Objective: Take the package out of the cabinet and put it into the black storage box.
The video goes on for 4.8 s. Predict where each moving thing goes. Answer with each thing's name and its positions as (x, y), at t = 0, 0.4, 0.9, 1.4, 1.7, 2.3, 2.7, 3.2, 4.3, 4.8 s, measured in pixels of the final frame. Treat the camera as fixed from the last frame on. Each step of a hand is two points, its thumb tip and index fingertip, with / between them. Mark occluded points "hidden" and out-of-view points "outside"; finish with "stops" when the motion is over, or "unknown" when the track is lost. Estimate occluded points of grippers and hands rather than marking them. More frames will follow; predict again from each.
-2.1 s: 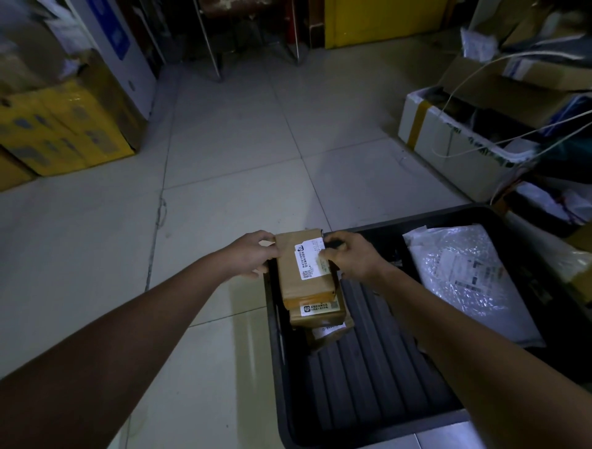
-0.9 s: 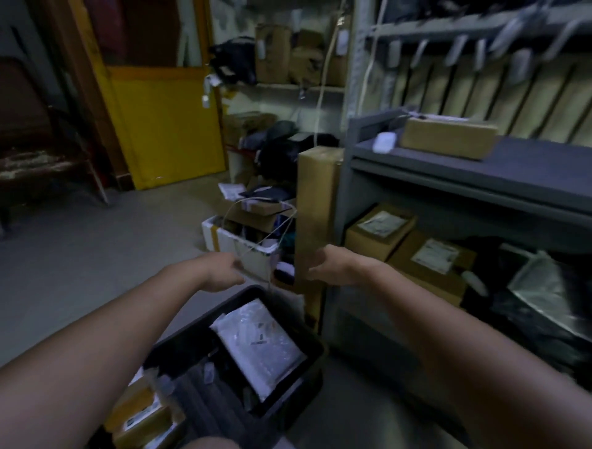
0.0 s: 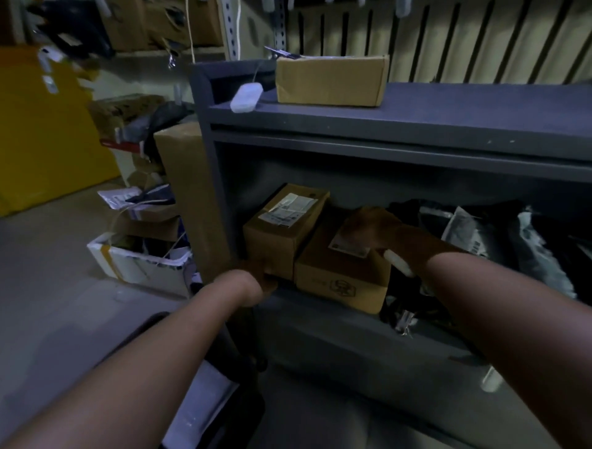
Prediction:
wide flat cardboard box with white label: (344, 262) (347, 258) (338, 267) (330, 283) (329, 298) outside outside outside outside outside
left hand: (279, 279)/(271, 275) (308, 269)/(304, 270) (305, 262)/(291, 269) (299, 266)/(289, 278) (285, 286)/(274, 281) (299, 429)/(280, 357) outside/(283, 391) (279, 448)/(291, 366) (274, 383)/(303, 372) outside/(338, 376)
right hand: (343, 233)/(352, 239) (371, 223)/(381, 219) (361, 236)/(372, 227) (354, 244)/(360, 230) (363, 240)/(368, 240) (476, 321)/(477, 322) (464, 359)/(465, 318) (486, 402)/(457, 312) outside/(568, 377) outside

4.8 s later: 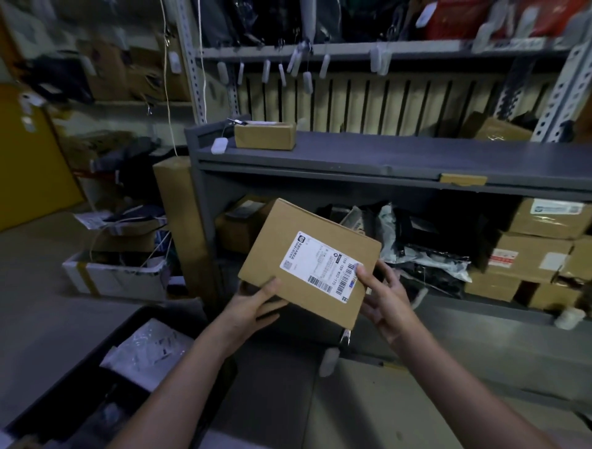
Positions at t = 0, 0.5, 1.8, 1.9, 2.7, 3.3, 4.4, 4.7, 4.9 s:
wide flat cardboard box with white label: (310, 262) (307, 257) (300, 274) (300, 273) (318, 275) (303, 280) (247, 282) (168, 299) (101, 328)
left hand: (285, 277)/(273, 272) (281, 268)/(260, 241) (274, 271)/(259, 256) (279, 270)/(257, 247) (297, 306)/(279, 258) (297, 257)/(286, 247) (217, 277)/(215, 277) (126, 307)/(129, 307) (47, 341)/(46, 344)
right hand: (355, 271)/(363, 256) (360, 250)/(374, 240) (336, 287)/(334, 265) (341, 272)/(339, 263) (348, 264)/(345, 261) (317, 235)/(308, 218) (272, 262)/(269, 257) (184, 269)/(190, 262) (117, 296)/(125, 288)

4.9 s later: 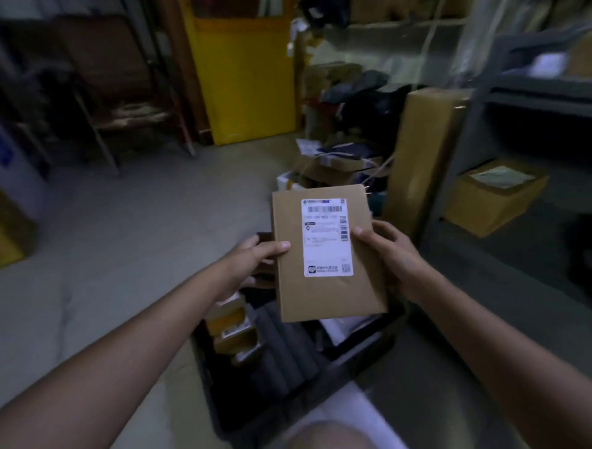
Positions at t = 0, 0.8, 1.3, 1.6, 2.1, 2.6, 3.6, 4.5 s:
wide flat cardboard box with white label: (328, 253) (204, 272) (202, 281) (205, 276) (224, 262) (203, 278) (302, 269) (282, 300)
left hand: (291, 244)/(283, 244) (179, 275)/(181, 281) (179, 282)/(182, 291) (178, 277)/(183, 285) (199, 262)/(201, 271) (177, 282)/(181, 291) (276, 267)/(267, 269) (259, 314)/(255, 305)
right hand: (353, 228)/(356, 222) (227, 254)/(227, 257) (223, 264)/(225, 267) (227, 257)/(226, 263) (247, 246)/(245, 252) (222, 261)/(223, 264) (316, 255)/(313, 258) (291, 289)/(290, 285)

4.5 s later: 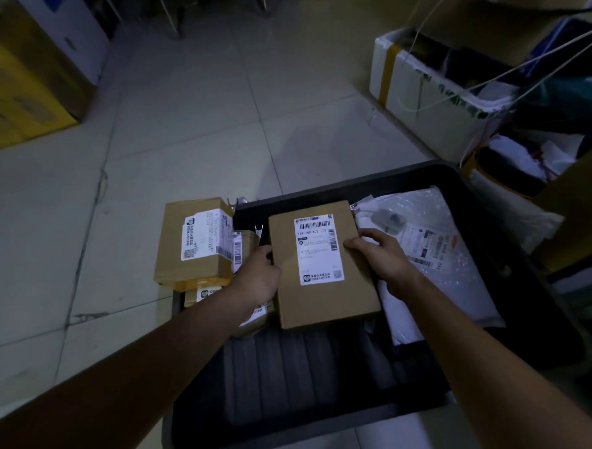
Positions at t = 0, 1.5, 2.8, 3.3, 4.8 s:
wide flat cardboard box with white label: (323, 265) (325, 284) hidden hidden hidden
left hand: (284, 268)/(284, 250) (283, 270)/(292, 263) unknown

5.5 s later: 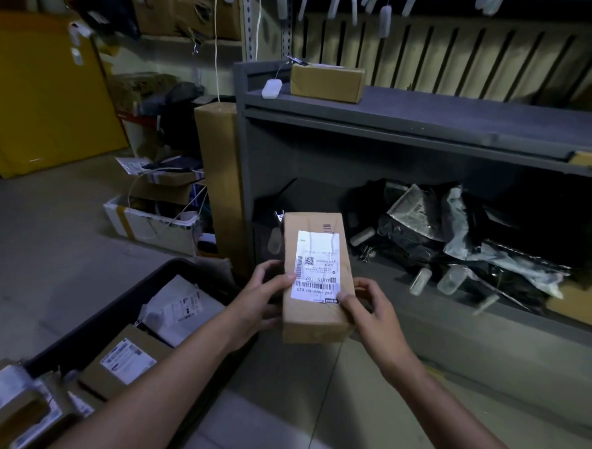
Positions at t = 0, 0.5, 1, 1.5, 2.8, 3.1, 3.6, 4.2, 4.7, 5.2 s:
narrow tall cardboard box with white label: (316, 276) (319, 302) (317, 339) (343, 259) (333, 322) (338, 304) (317, 276) (302, 340) (285, 392) (283, 388)
left hand: (295, 277)/(285, 263) (296, 302)/(300, 278) (289, 317)/(302, 298) (293, 300)/(289, 275) (303, 354)/(337, 278) (299, 324)/(305, 252) (283, 270)/(307, 273) (308, 314)/(301, 289) (312, 376)/(322, 322) (307, 365)/(314, 297)
right hand: (338, 291)/(340, 286) (365, 301)/(364, 288) (389, 310)/(373, 304) (395, 297)/(387, 285) (356, 327)/(380, 276) (369, 308)/(384, 287) (395, 299)/(350, 307) (357, 338)/(378, 292) (336, 384)/(338, 310) (342, 384)/(335, 327)

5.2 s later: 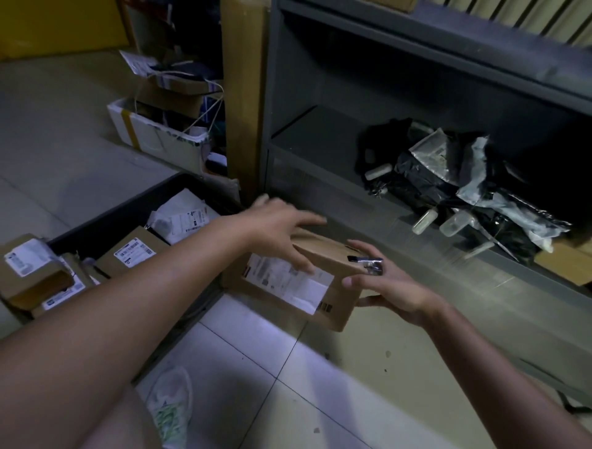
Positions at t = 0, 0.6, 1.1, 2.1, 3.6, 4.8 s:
narrow tall cardboard box with white label: (294, 278) (235, 160) (132, 173) (134, 235) (128, 235) hidden
left hand: (315, 265)/(328, 212) (216, 156)/(220, 157) (117, 172)/(123, 182) (115, 241)/(117, 243) (149, 199)/(145, 200) (499, 154)/(490, 163)
right hand: (344, 284)/(343, 241) (269, 200)/(261, 203) (179, 173)/(180, 182) (141, 221)/(139, 218) (251, 183)/(252, 185) (571, 204)/(576, 210)

